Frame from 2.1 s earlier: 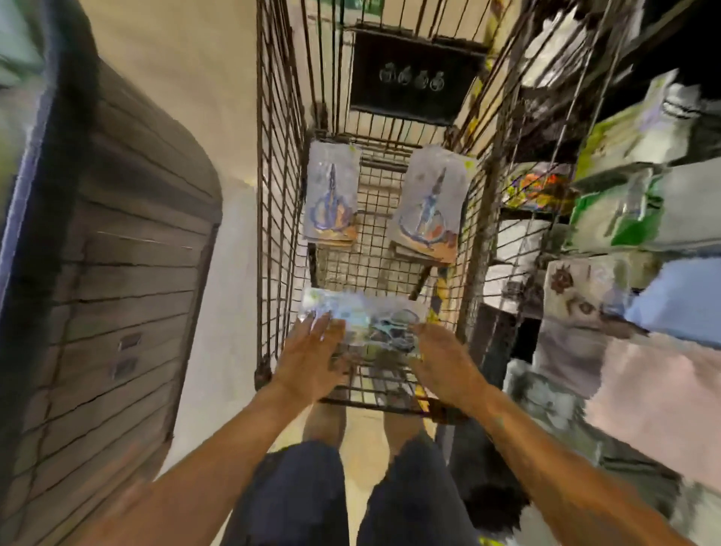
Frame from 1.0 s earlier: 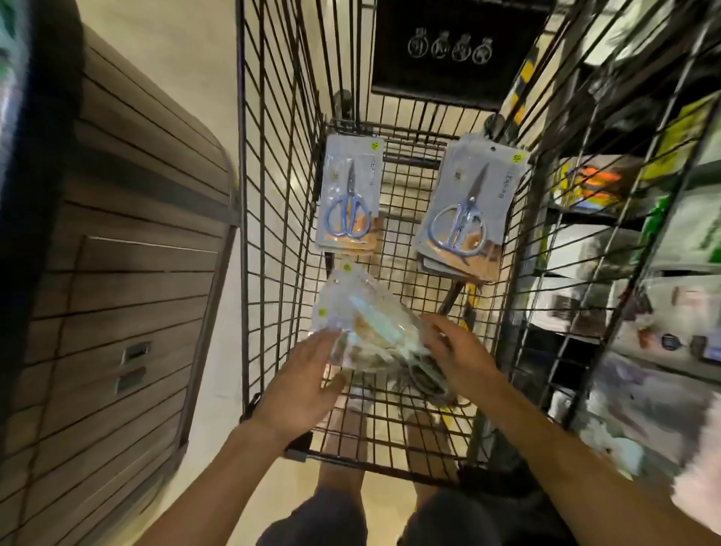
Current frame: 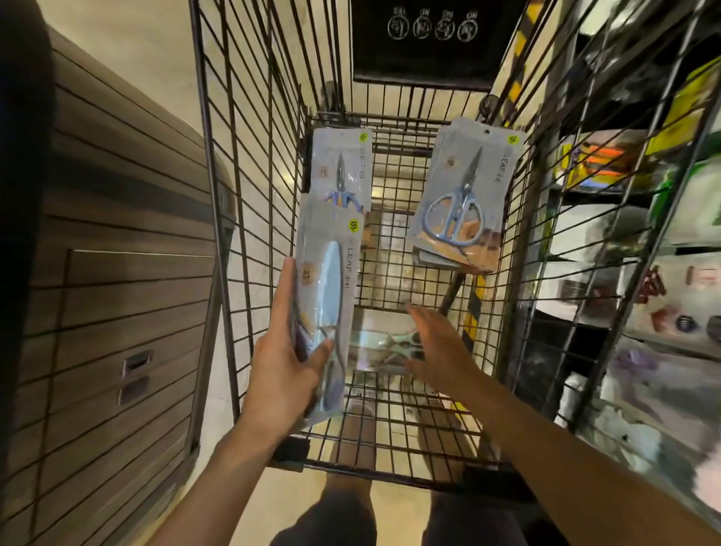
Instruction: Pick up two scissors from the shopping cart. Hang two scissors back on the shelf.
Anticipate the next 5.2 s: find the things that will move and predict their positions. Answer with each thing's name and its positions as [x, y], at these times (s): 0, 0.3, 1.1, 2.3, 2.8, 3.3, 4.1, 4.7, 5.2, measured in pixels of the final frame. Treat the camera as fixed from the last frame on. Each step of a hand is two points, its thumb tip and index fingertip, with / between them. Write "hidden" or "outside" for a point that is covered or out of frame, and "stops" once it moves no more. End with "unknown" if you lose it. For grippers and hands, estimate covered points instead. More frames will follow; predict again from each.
packaged mint-green kitchen scissors: [327, 306] [324, 309] [305, 291] hidden hidden hidden hidden hidden hidden
packaged mint-green kitchen scissors: [377, 340] [380, 342] [448, 325] hidden hidden hidden hidden hidden hidden
left hand: [331, 345]/[285, 265] [330, 344]/[289, 268] [312, 346]/[238, 187] unknown
right hand: [388, 366]/[409, 306] [404, 362]/[411, 313] [464, 383]/[481, 311] unknown

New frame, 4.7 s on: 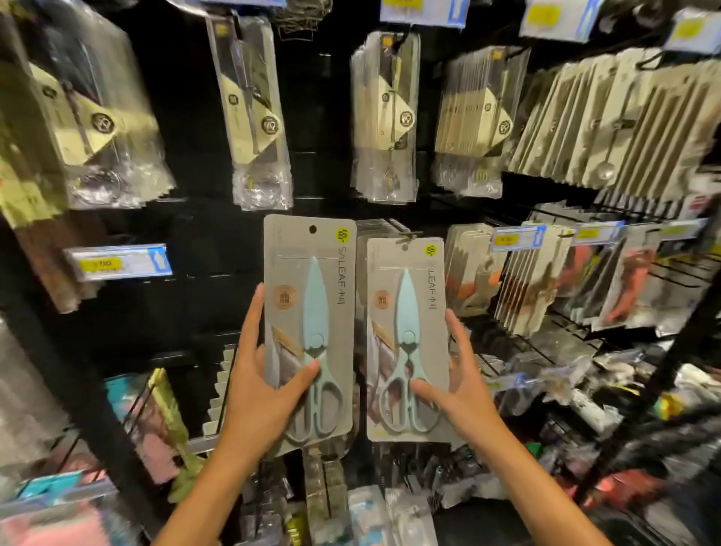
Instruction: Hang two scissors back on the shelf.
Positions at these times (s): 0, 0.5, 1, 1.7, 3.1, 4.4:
packaged mint-green kitchen scissors: [311, 332] [331, 312] [339, 299] [322, 280] [404, 335] [389, 293]
packaged mint-green kitchen scissors: [407, 339] [410, 328] [401, 309] [387, 293] [400, 241] hidden
left hand: [321, 363]/[264, 285] [340, 344]/[285, 270] [346, 329]/[291, 252] [333, 312]/[274, 234] [407, 350]/[360, 275] [404, 310]/[365, 249]
right hand: [410, 378]/[448, 310] [415, 368]/[439, 304] [406, 338]/[431, 288] [385, 319]/[416, 276] [404, 385]/[437, 323] [389, 339]/[414, 284]

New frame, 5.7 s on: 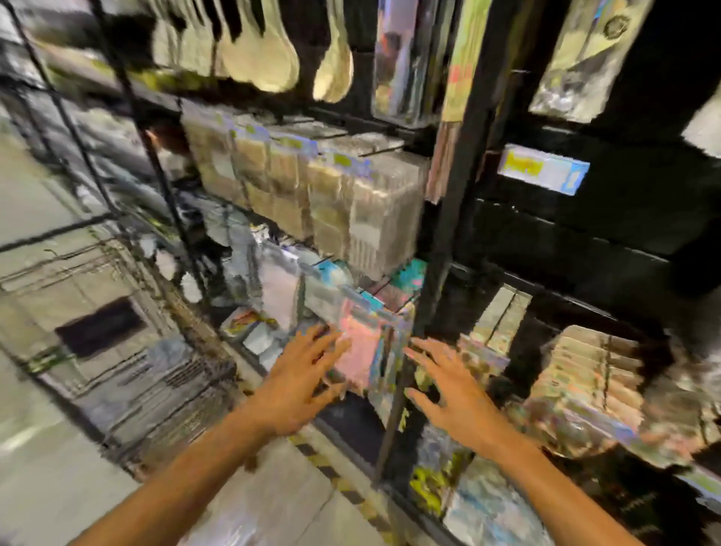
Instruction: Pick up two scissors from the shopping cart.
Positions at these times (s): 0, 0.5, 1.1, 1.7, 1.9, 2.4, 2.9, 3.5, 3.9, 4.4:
packaged blue-handled scissors: [169, 356] [169, 356] [169, 356] [169, 356] [169, 356] [169, 356] [166, 354] [141, 370] [126, 380] [113, 382]
packaged blue-handled scissors: hidden hidden hidden hidden hidden hidden hidden [149, 337] [149, 337] [157, 351]
left hand: [344, 381]/[346, 340] [121, 480]/[120, 442] [103, 375]/[105, 382] [99, 364]/[101, 369] [104, 366]/[104, 368] [137, 388]/[125, 380] [135, 386]/[130, 382] [137, 371]/[117, 360] [123, 374]/[98, 370] [111, 378]/[84, 369]
right hand: [407, 388]/[405, 349] [229, 426]/[223, 392] [170, 365]/[168, 350] [150, 351]/[156, 341] [155, 355]/[144, 344] [170, 359]/[174, 352] [165, 353]/[178, 342] [153, 362]/[151, 362] [156, 360]/[160, 353] [165, 366]/[180, 341]

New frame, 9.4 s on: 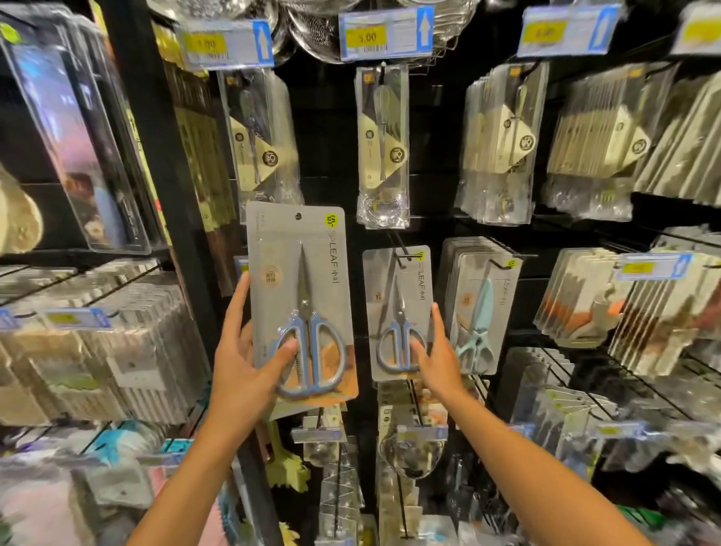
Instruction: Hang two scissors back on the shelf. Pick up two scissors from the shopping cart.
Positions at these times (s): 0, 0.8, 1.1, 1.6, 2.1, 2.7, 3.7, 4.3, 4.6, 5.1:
packaged blue-handled scissors: [301, 306] [300, 304] [322, 313] [363, 354] [408, 353] [402, 343] [382, 302] [403, 294] [403, 294] hidden
packaged blue-handled scissors: [399, 313] [376, 282] [376, 282] [376, 282] [376, 282] [376, 282] hidden hidden hidden hidden
left hand: [296, 342]/[250, 276] [290, 340]/[239, 275] [308, 351]/[260, 286] [347, 383]/[302, 315] [402, 371]/[361, 300] [403, 356]/[365, 291] [396, 335]/[369, 285] [268, 467]/[277, 412] outside outside
right hand: [413, 340]/[437, 304] [387, 354]/[399, 332] [374, 364]/[381, 332] [380, 412]/[397, 355] [428, 411]/[446, 359] [426, 389]/[446, 337] [406, 345]/[434, 300] [325, 460]/[313, 414] outside outside

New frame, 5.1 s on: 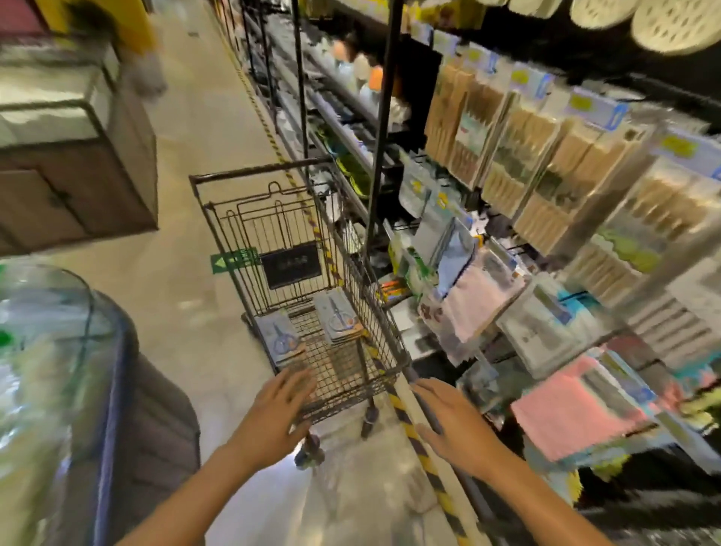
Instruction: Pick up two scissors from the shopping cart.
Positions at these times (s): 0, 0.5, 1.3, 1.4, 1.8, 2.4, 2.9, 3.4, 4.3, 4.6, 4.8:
packaged blue-handled scissors: [337, 314] [337, 314] [337, 314] [337, 314] [337, 314] [334, 311] [317, 312] [304, 324] [297, 316] [291, 298] [284, 282]
packaged blue-handled scissors: hidden hidden hidden hidden hidden hidden [323, 278] [323, 278] [322, 291] [318, 268] [323, 248]
left hand: [309, 427]/[312, 392] [312, 381]/[303, 357] [300, 332]/[299, 315] [305, 335]/[301, 319] [314, 347]/[308, 332] [309, 345]/[304, 337] [310, 323]/[302, 311] [303, 328]/[289, 309] [298, 319]/[282, 301] [292, 303]/[275, 281] [284, 285]/[264, 264]
right hand: [415, 422]/[410, 379] [367, 334]/[363, 315] [350, 322]/[352, 311] [348, 323]/[349, 312] [344, 328]/[346, 319] [335, 323]/[352, 305] [329, 318]/[330, 312] [335, 321]/[342, 312] [335, 323]/[342, 307] [336, 303]/[336, 297] [342, 295]/[348, 285]

